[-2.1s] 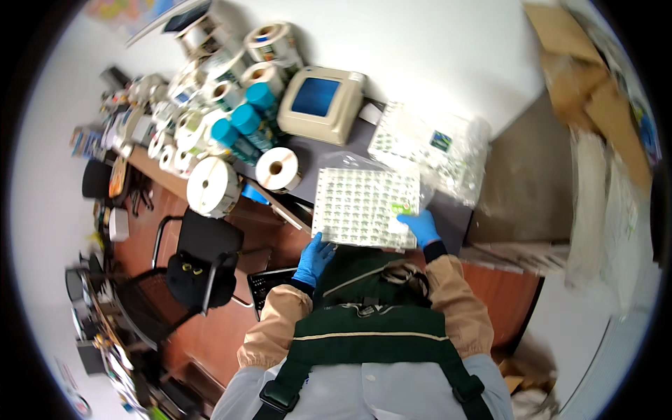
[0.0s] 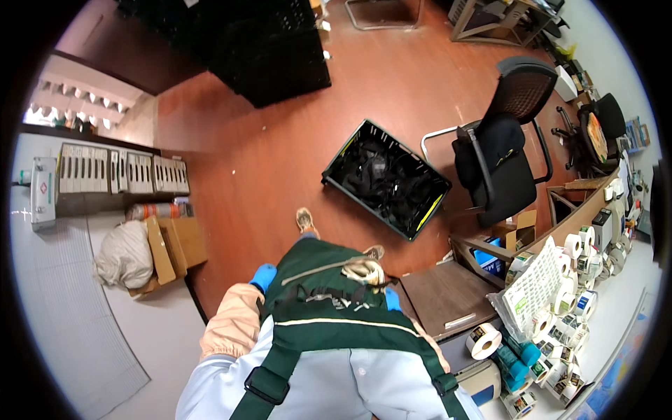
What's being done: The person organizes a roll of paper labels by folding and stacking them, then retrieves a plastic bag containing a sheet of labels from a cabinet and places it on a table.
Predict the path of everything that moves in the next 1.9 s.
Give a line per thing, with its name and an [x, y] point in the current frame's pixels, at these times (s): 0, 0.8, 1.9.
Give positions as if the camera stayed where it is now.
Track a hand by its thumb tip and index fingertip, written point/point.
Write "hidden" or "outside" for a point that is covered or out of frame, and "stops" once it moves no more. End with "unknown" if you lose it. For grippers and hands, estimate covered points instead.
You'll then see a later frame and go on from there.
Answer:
left hand: [275, 271]/[275, 275] [234, 179]/[239, 177] [251, 97]/[260, 89]
right hand: [378, 289]/[377, 290] [271, 167]/[282, 150] [260, 95]/[266, 92]

